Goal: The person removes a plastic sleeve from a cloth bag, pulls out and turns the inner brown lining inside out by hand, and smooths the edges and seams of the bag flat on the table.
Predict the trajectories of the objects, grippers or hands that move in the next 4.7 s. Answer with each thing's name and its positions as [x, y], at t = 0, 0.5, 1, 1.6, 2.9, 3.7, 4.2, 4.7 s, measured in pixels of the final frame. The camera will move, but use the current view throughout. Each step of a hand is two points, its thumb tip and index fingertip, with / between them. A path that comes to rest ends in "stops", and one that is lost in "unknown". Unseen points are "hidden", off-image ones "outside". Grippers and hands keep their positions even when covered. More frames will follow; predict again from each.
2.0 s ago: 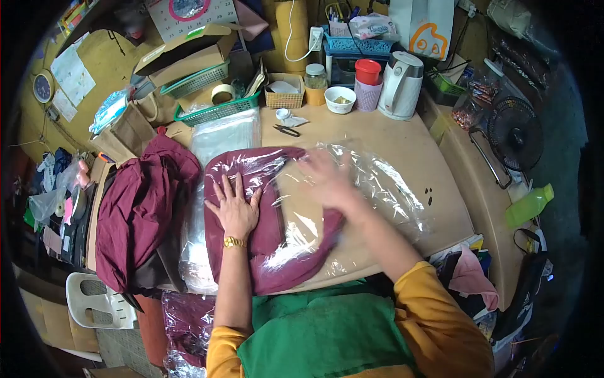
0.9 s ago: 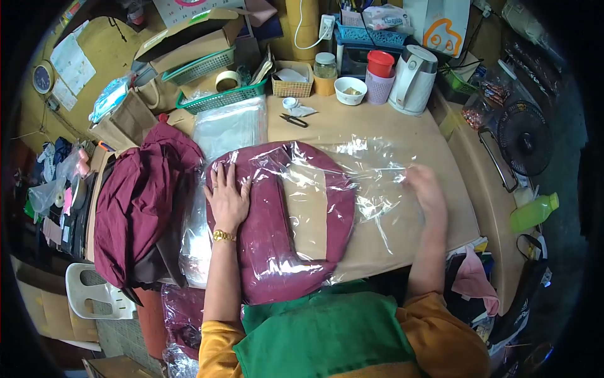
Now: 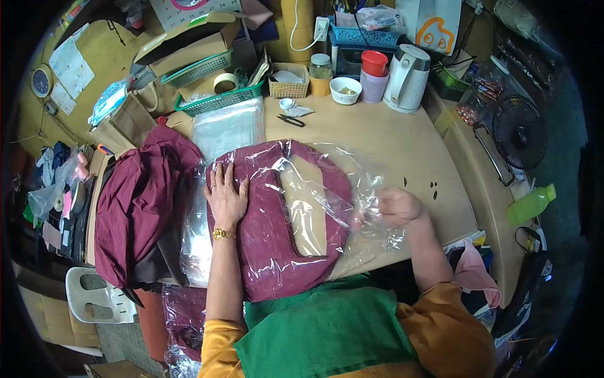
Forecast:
maroon cloth shoulder bag: [263, 215] [263, 217] [264, 217] [262, 217] [264, 216] [256, 221] [240, 185] [224, 221]
clear plastic sleeve: [306, 213] [305, 212] [305, 213] [304, 211] [321, 209] [298, 213] [298, 149] [277, 224]
right hand: [374, 213]/[367, 219] [346, 215]/[353, 214] [335, 240]/[327, 232] [350, 190]/[341, 205] [431, 151]/[432, 146] [362, 107]/[363, 108] outside [314, 203]/[311, 200]

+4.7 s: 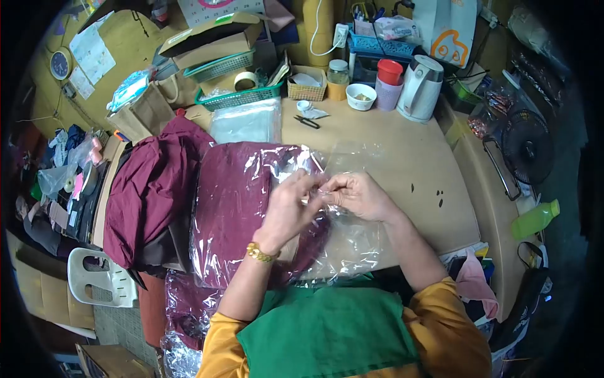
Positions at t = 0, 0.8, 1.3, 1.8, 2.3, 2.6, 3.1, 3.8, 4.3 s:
maroon cloth shoulder bag: [238, 208] [245, 220] [246, 219] [257, 211] [231, 232] [241, 235] [244, 234] [230, 226] [232, 224]
clear plastic sleeve: [288, 215] [283, 214] [272, 220] [278, 208] [260, 226] [284, 221] [292, 218] [272, 225] [267, 222]
left hand: [324, 201]/[322, 179] [255, 158]/[249, 149] [209, 193]/[203, 190] [197, 199]/[190, 197] [152, 195]/[156, 191] [182, 198]/[173, 196] [190, 198]/[177, 194] [306, 198]/[299, 160] [295, 225]/[292, 168]
right hand: [324, 198]/[321, 195] [341, 220]/[320, 218] [342, 187]/[340, 185] [354, 203]/[363, 191] [353, 239]/[352, 235] [401, 191]/[412, 178] [432, 162]/[434, 163] [316, 201]/[325, 178] [321, 181]/[328, 187]

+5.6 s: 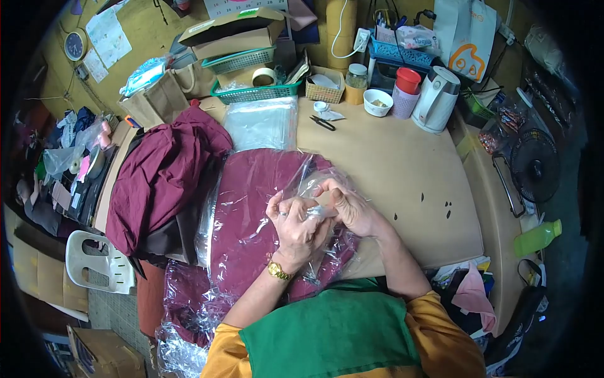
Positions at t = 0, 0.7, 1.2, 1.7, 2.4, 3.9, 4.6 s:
maroon cloth shoulder bag: [251, 217] [247, 218] [244, 222] [246, 220] [247, 219] [248, 218] [265, 211]
clear plastic sleeve: [283, 217] [283, 215] [275, 218] [279, 215] [280, 215] [281, 216] [302, 213]
left hand: [322, 218]/[324, 217] [315, 233]/[310, 234] [327, 227]/[322, 214] [316, 222]/[314, 218] [320, 228]/[320, 223] [313, 227]/[308, 229] [286, 220]/[268, 198]
right hand: [328, 190]/[322, 194] [331, 229]/[327, 228] [326, 212]/[325, 212] [332, 217]/[330, 214] [328, 223]/[330, 218] [329, 213]/[337, 218] [363, 212]/[371, 197]

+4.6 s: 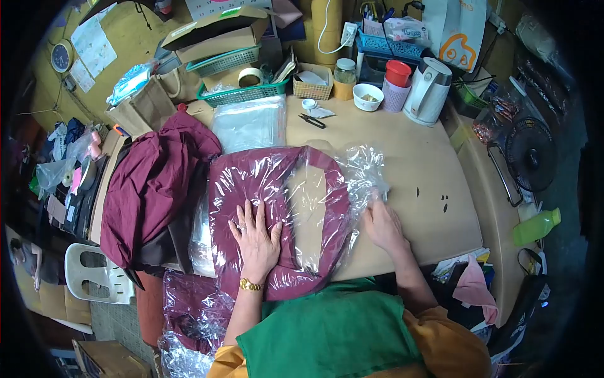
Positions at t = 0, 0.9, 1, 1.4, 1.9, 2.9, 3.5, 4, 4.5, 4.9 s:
maroon cloth shoulder bag: [257, 215] [258, 214] [258, 213] [257, 216] [250, 220] [368, 191] [369, 195] [370, 197] [364, 195] [361, 195]
clear plastic sleeve: [294, 215] [312, 212] [314, 212] [309, 211] [285, 212] [312, 196] [310, 204] [311, 202] stops
left hand: [279, 224]/[259, 202] [277, 223]/[257, 201] [277, 224]/[258, 201] [276, 222]/[257, 201] [358, 234]/[341, 206] [239, 231]/[219, 216] [224, 180]/[212, 178] [290, 215]/[274, 186] [256, 215]/[239, 193] [343, 253]/[340, 226]
right hand: [357, 212]/[365, 196] [445, 170]/[451, 174] [396, 170]/[402, 166] [390, 143]/[394, 137] [346, 195]/[345, 167] [334, 151]/[340, 130] unknown

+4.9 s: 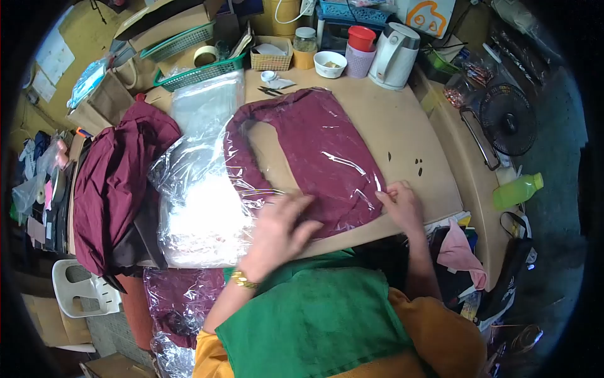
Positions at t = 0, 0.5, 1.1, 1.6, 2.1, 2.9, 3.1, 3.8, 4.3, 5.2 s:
maroon cloth shoulder bag: [328, 163] [322, 158] [319, 161] [202, 220] [186, 313] [193, 298] [190, 301] [157, 308] stops
clear plastic sleeve: [272, 172] [270, 166] [257, 175] [171, 264] [182, 339] [189, 321] [186, 323] [165, 331] stops
maroon bag with brown lining: [118, 187] [118, 187] [118, 187] [118, 187] [118, 187] [118, 187] [118, 187] [122, 180] [215, 188] [287, 190]
black thread snips: [271, 91] [271, 91] [271, 91] [271, 91] [271, 91] [271, 91] [271, 91] [271, 91] [314, 96] [306, 180]
left hand: [313, 227]/[307, 198] [340, 233]/[323, 189] [170, 185]/[150, 170] [141, 325]/[136, 316] [175, 286]/[155, 282] [179, 303]/[166, 307] [180, 302]/[168, 306] [69, 214]/[72, 205] [276, 237]/[260, 209] [175, 178]/[164, 177]
right hand: [382, 191]/[387, 195] [357, 202]/[373, 180] [364, 207]/[359, 187] [255, 178]/[241, 163] [211, 317]/[184, 305] [225, 312]/[205, 293] [225, 310]/[205, 292] [266, 113]/[270, 90] [317, 108]/[316, 104] [311, 185]/[307, 174]

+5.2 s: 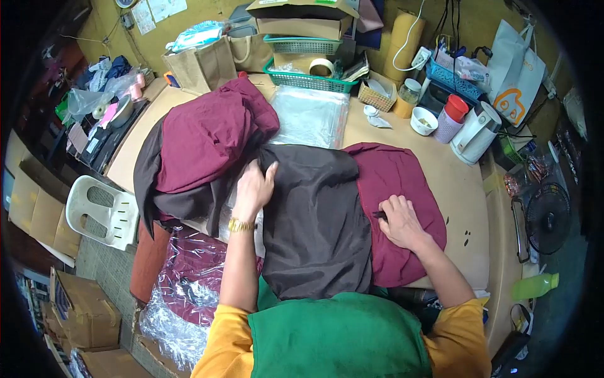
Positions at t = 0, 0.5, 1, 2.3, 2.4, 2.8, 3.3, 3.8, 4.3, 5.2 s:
maroon bag with brown lining: [349, 217] [356, 217] [364, 224] [368, 225] [369, 225] [366, 231] [364, 226] stops
black thread snips: [379, 215] [382, 171] [344, 204] [317, 217] [318, 218] [348, 205] [348, 201] [351, 203] [360, 192] [315, 210]
left hand: [269, 163]/[257, 157] [302, 163]/[276, 142] [300, 224]/[273, 182] [299, 210]/[301, 222] [300, 211]/[301, 221] [303, 220]/[306, 228] [315, 197]/[283, 155] [299, 212]/[292, 216] [286, 201]/[293, 210] [292, 202]/[294, 212]
right hand: [384, 220]/[384, 209] [362, 174]/[367, 166] [323, 218]/[328, 209] [328, 223]/[333, 227] [328, 221]/[332, 223] [321, 215]/[332, 176] [330, 201]/[337, 204] [331, 206]/[342, 207] [337, 200]/[348, 191] [323, 218]/[331, 215]

